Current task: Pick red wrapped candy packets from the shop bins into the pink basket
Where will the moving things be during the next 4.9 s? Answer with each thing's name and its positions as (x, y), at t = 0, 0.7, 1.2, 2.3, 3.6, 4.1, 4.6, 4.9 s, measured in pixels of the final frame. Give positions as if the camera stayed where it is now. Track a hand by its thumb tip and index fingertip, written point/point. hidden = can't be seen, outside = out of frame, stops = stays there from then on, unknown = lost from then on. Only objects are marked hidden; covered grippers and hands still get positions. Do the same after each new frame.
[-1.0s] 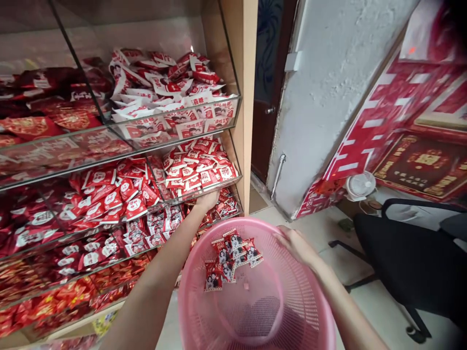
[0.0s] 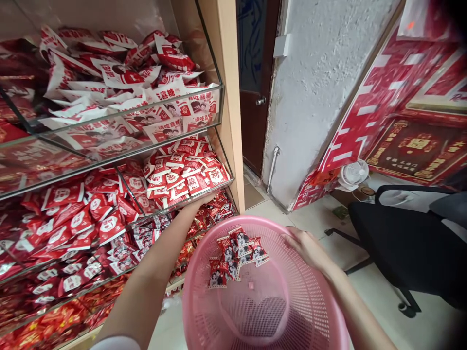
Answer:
pink plastic basket: (263, 292) (254, 296) (251, 298) (239, 304) (233, 306) (237, 312) stops
red candy packet: hidden hidden (215, 204) hidden (215, 225) (228, 253) hidden hidden
left hand: (219, 187)/(216, 182) (223, 204)/(218, 201) (216, 198)/(215, 203) (227, 226)/(228, 223) (215, 231)/(217, 227) (216, 231)/(218, 227) (215, 234)/(219, 232) (213, 236)/(217, 230)
right hand: (284, 235)/(287, 241) (272, 232)/(276, 239) (270, 232)/(272, 238) (250, 235)/(254, 238) (231, 234)/(220, 227) (239, 259)/(237, 265) (229, 261)/(227, 263) (224, 227)/(221, 227)

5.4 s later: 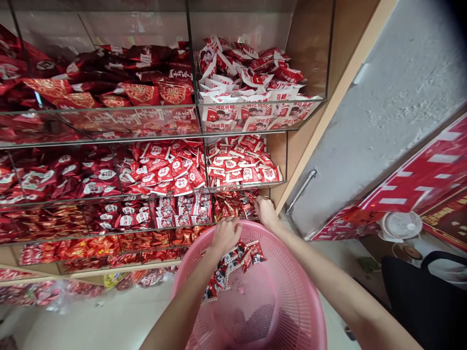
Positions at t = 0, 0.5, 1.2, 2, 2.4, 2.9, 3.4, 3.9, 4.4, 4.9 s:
red candy packet: (255, 202) (256, 212) (261, 236) hidden hidden hidden hidden hidden hidden hidden
red candy packet: hidden hidden hidden hidden hidden (252, 202) (259, 211) (262, 239) hidden hidden
left hand: (240, 224)/(240, 220) (243, 224)/(243, 220) (244, 223)/(243, 218) (243, 223)/(242, 219) (241, 223)/(240, 219) (241, 223)/(240, 218) (242, 222)/(241, 219) (241, 221)/(241, 219) (240, 219)/(242, 222) (239, 213)/(240, 226)
right hand: (256, 202)/(254, 205) (264, 214)/(265, 217) (262, 226)/(263, 229) (249, 210)/(251, 216) (247, 205)/(250, 213) (253, 201)/(252, 203) (262, 206)/(263, 211) (260, 225)/(261, 231) (245, 226)/(244, 225) (246, 259)/(250, 264)

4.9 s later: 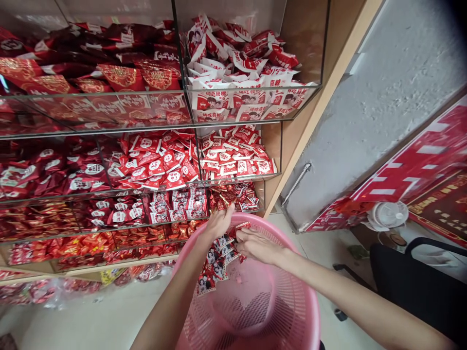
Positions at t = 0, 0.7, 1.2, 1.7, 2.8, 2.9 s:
right hand: (240, 251)/(244, 255) (235, 220)/(234, 224) (238, 201)/(239, 204) (246, 201)/(245, 207) (246, 188)/(242, 185) (250, 190)/(246, 189)

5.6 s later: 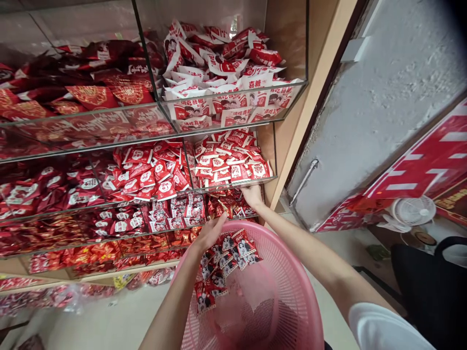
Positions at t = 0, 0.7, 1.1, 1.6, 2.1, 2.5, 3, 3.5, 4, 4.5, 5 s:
pink plastic basket: (248, 295) (246, 295) (246, 298) (247, 303) (248, 304) (248, 301) (249, 301) (247, 300) (249, 301) (249, 305) (248, 307)
red candy packet: hidden hidden (249, 210) (260, 237) (240, 245) hidden hidden hidden hidden hidden hidden
red candy packet: hidden hidden hidden hidden hidden hidden hidden (245, 205) (249, 222) (242, 243) (248, 254)
left hand: (224, 215)/(230, 223) (224, 219)/(228, 222) (224, 219)/(229, 224) (225, 218)/(230, 226) (219, 212)/(230, 225) (207, 202)/(226, 223) (213, 203)/(228, 223) (209, 205)/(223, 225) (211, 206)/(225, 225) (210, 209)/(225, 228) (224, 220)/(223, 234)
right hand: (238, 182)/(236, 178) (248, 216)/(241, 208) (255, 215)/(248, 206) (256, 225)/(253, 230) (237, 252)/(236, 239) (221, 245)/(210, 245) (221, 233)/(218, 220) (246, 205)/(248, 199) (251, 230)/(243, 213) (251, 247)/(244, 236) (255, 259)/(245, 236)

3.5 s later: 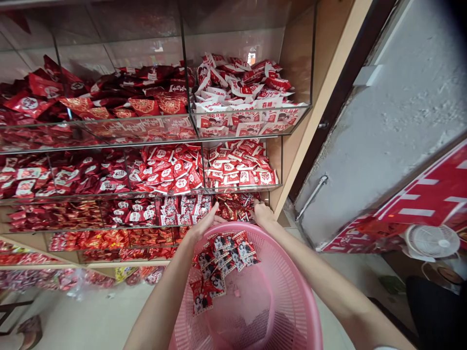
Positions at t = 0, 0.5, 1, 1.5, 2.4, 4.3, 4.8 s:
pink plastic basket: (244, 297) (246, 298) (246, 302) (244, 303) (249, 301) hidden (227, 284)
red candy packet: (250, 210) (252, 223) (244, 242) (249, 253) hidden hidden hidden
left hand: (217, 204)/(228, 225) (219, 206)/(230, 225) (217, 208)/(229, 228) (229, 219)/(227, 234) (234, 217)/(228, 233) unknown
right hand: (251, 210)/(254, 205) (254, 231)/(248, 214) (252, 245)/(247, 236) (255, 258)/(248, 237) (250, 235)/(248, 224) unknown

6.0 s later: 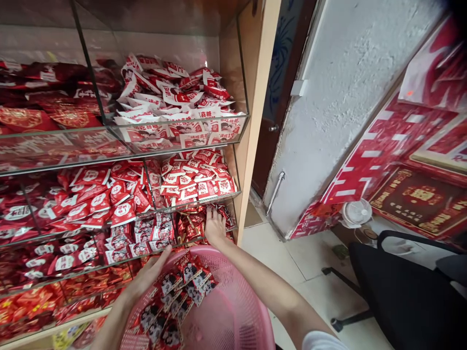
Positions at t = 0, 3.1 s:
pink plastic basket: (197, 311) (160, 305)
left hand: (171, 247)/(174, 254) (147, 261)/(156, 276)
right hand: (211, 223)/(209, 207) (204, 222)/(200, 216)

